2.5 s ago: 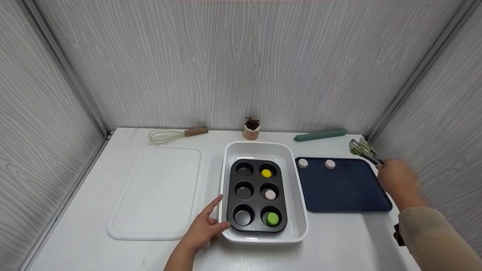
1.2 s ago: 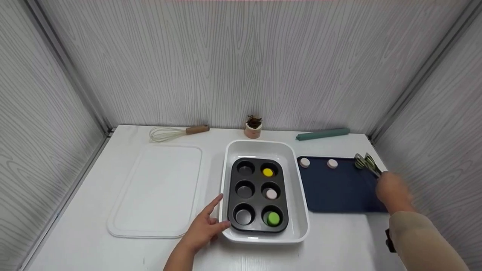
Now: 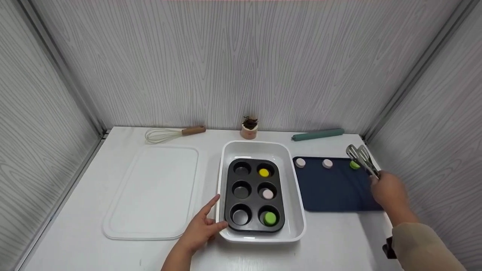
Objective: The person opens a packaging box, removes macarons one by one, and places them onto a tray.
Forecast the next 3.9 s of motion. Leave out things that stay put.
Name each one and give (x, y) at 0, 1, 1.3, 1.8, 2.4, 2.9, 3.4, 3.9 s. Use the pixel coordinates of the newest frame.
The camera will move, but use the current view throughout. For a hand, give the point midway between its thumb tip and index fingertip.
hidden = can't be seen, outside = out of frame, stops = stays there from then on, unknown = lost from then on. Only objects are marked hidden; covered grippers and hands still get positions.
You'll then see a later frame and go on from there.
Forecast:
metal tongs: (366, 163) (322, 166) (309, 177) (296, 193) (291, 211) (291, 215) stops
right hand: (370, 176) (333, 174) (321, 182) (308, 197) (304, 212) (303, 216) stops

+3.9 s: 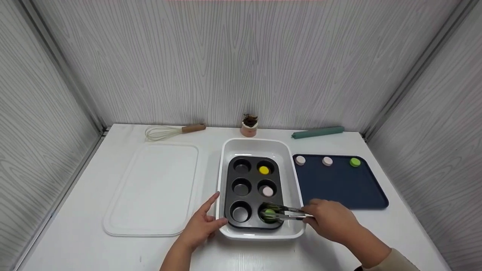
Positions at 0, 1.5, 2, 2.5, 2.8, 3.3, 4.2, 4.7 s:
metal tongs: (288, 213) (323, 188) (334, 191) (331, 201) (329, 202) (331, 196) (308, 182) (293, 186)
green macaron: (270, 214) (302, 180) (314, 184) (311, 195) stops
right hand: (300, 214) (336, 193) (345, 199) (340, 208) (337, 209) (340, 204) (320, 190) (306, 193)

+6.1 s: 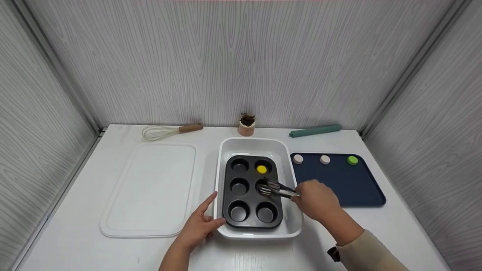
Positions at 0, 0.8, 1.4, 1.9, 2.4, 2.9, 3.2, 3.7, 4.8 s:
metal tongs: (280, 190) (277, 190) (278, 186) (285, 181) (305, 171) (338, 173) (348, 179) (343, 191) (354, 202)
pale pink macaron: (265, 190) (264, 188) (264, 184) (269, 178) (288, 165) (322, 167) (332, 174) (316, 191) (338, 194)
right hand: (291, 196) (288, 197) (290, 194) (296, 190) (316, 180) (348, 184) (359, 189) (354, 199) (362, 210)

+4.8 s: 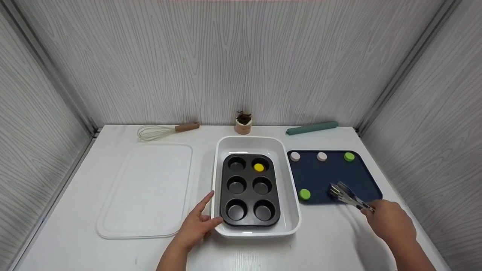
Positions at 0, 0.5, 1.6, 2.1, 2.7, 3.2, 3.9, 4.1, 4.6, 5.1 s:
metal tongs: (351, 198) (351, 200) (315, 163) (283, 161) (272, 167) (271, 167) (270, 165) (271, 164) (291, 154) (338, 146)
yellow macaron: (258, 167) (258, 167) (258, 167) (258, 167) (258, 167) (260, 166) (259, 163) (260, 162) (279, 151) (325, 141)
right hand: (359, 206) (360, 211) (323, 172) (293, 171) (282, 174) (281, 173) (281, 173) (283, 172) (303, 164) (349, 157)

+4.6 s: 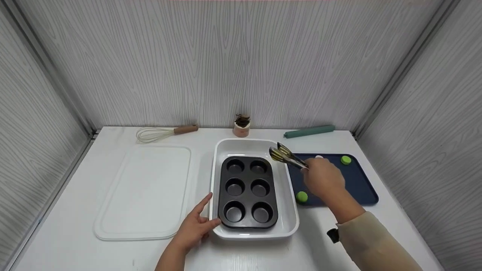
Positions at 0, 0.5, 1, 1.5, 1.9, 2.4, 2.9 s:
metal tongs: (289, 157) (335, 149) (374, 166) (381, 192) (379, 198) (378, 199) (372, 204)
yellow macaron: (277, 154) (322, 144) (360, 160) (368, 185) (366, 193) stops
right hand: (300, 167) (346, 160) (387, 182) (395, 203) (391, 210) (388, 208) (380, 212)

